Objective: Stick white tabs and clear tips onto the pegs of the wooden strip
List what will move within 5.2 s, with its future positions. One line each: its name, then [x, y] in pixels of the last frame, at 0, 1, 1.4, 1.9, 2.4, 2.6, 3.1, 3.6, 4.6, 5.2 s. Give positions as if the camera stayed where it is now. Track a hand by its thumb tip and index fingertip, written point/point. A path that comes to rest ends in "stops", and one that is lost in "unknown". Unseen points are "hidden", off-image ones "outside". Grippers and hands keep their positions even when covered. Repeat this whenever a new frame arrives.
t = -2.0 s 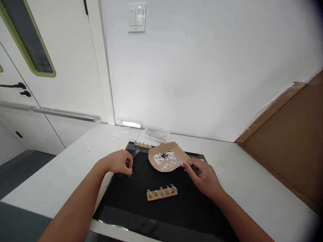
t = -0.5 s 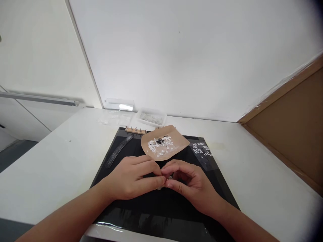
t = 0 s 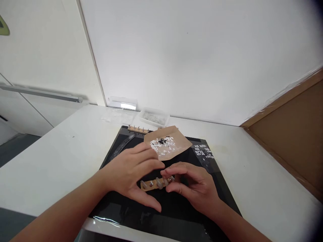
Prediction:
left hand: [163, 201]/[164, 169] [150, 183]/[150, 152] [151, 181]/[152, 150] [154, 182]/[153, 163] [153, 191]/[150, 168] [154, 190]/[149, 170] [155, 188]/[149, 170] [155, 188]/[149, 170] [155, 188]/[149, 169] [153, 186]/[149, 167]
right hand: [166, 188]/[166, 175] [153, 190]/[151, 180] [152, 189]/[148, 179] [152, 187]/[149, 177] [151, 188]/[150, 182] [152, 188]/[150, 181] [152, 189]/[150, 179] [153, 189]/[153, 181] [154, 187]/[154, 187] [152, 191]/[153, 182]

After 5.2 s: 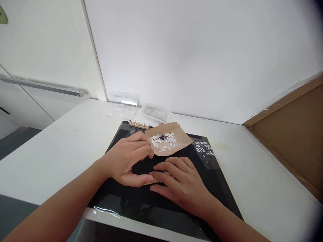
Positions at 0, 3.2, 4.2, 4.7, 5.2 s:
left hand: [154, 179]/[150, 162] [146, 150]/[141, 155] [150, 168]/[144, 153] [148, 153]/[145, 156] [147, 145]/[146, 154]

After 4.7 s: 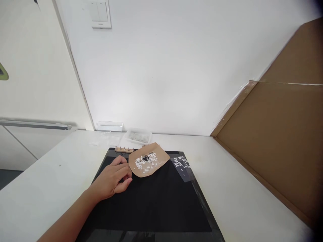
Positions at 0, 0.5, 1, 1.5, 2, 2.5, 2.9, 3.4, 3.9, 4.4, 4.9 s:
brown paper tray with white tabs: [148, 160] [148, 160] [147, 160] [148, 161] [152, 160] [177, 143] [196, 145] [195, 147] [197, 151] stops
left hand: [130, 176]/[128, 180] [130, 169]/[129, 178] [131, 170]/[135, 172] [129, 169]/[137, 166] [139, 176]/[148, 166] [130, 172]/[136, 165] [133, 173]/[138, 165] [132, 170]/[136, 165] [134, 166]/[136, 163] [135, 166]/[136, 168] [135, 166]/[136, 167]

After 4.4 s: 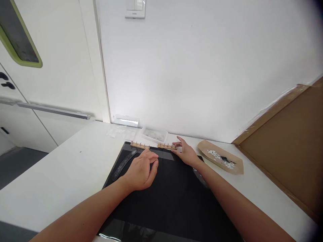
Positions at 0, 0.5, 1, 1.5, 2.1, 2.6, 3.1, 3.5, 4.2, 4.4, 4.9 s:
wooden peg strip with one clear nail tip: [168, 147] [170, 147] [165, 167] [164, 181] stops
left hand: [156, 163]/[156, 165] [156, 162]/[157, 165] [161, 171]/[161, 158] [165, 189]/[163, 177] [164, 187]/[162, 180] [164, 185]/[163, 181] [165, 185]/[164, 181] [164, 186]/[162, 180] [161, 189]/[162, 175] stops
right hand: [172, 149]/[174, 137] [175, 149]/[179, 137] [173, 170]/[175, 155] [169, 189]/[168, 173] [170, 189]/[169, 168] [170, 190]/[169, 166] [170, 190]/[169, 167] [170, 191]/[168, 169] [171, 195]/[169, 171] [173, 193]/[170, 169] [173, 190]/[170, 184]

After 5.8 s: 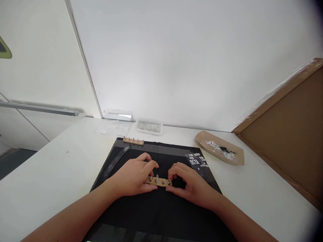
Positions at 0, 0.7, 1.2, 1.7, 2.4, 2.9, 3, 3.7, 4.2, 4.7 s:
left hand: [154, 187]/[157, 170] [153, 164]/[153, 166] [144, 150]/[149, 149] [140, 154]/[131, 129] [145, 159]/[142, 143] [146, 160]/[145, 158] [146, 160]/[145, 158] [148, 160]/[146, 162] [153, 158]/[151, 162] [140, 151]/[132, 130]
right hand: [169, 187]/[171, 182] [188, 159]/[191, 162] [213, 142]/[205, 146] [214, 146]/[213, 142] [213, 147]/[212, 144] [210, 145]/[213, 149] [209, 145]/[213, 149] [204, 145]/[206, 148] [212, 143]/[206, 144] [214, 145]/[216, 133]

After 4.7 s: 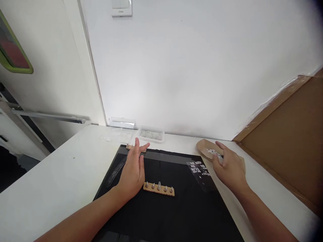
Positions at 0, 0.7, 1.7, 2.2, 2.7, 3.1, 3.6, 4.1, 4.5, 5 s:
brown paper tray with white tabs: [220, 155] [220, 155] [220, 155] [220, 155] [220, 155] [224, 155] [213, 143] [190, 148] [189, 150] [188, 153]
left hand: [144, 158]/[137, 137] [144, 161]/[139, 152] [148, 165]/[142, 153] stops
right hand: [214, 153]/[216, 142] [204, 155]/[198, 155] [224, 152]/[236, 143] [217, 153]/[229, 144] [213, 157]/[223, 144] [213, 161]/[214, 161] [212, 154]/[209, 157] [196, 159]/[194, 162] [196, 160]/[194, 160] [194, 163]/[189, 161]

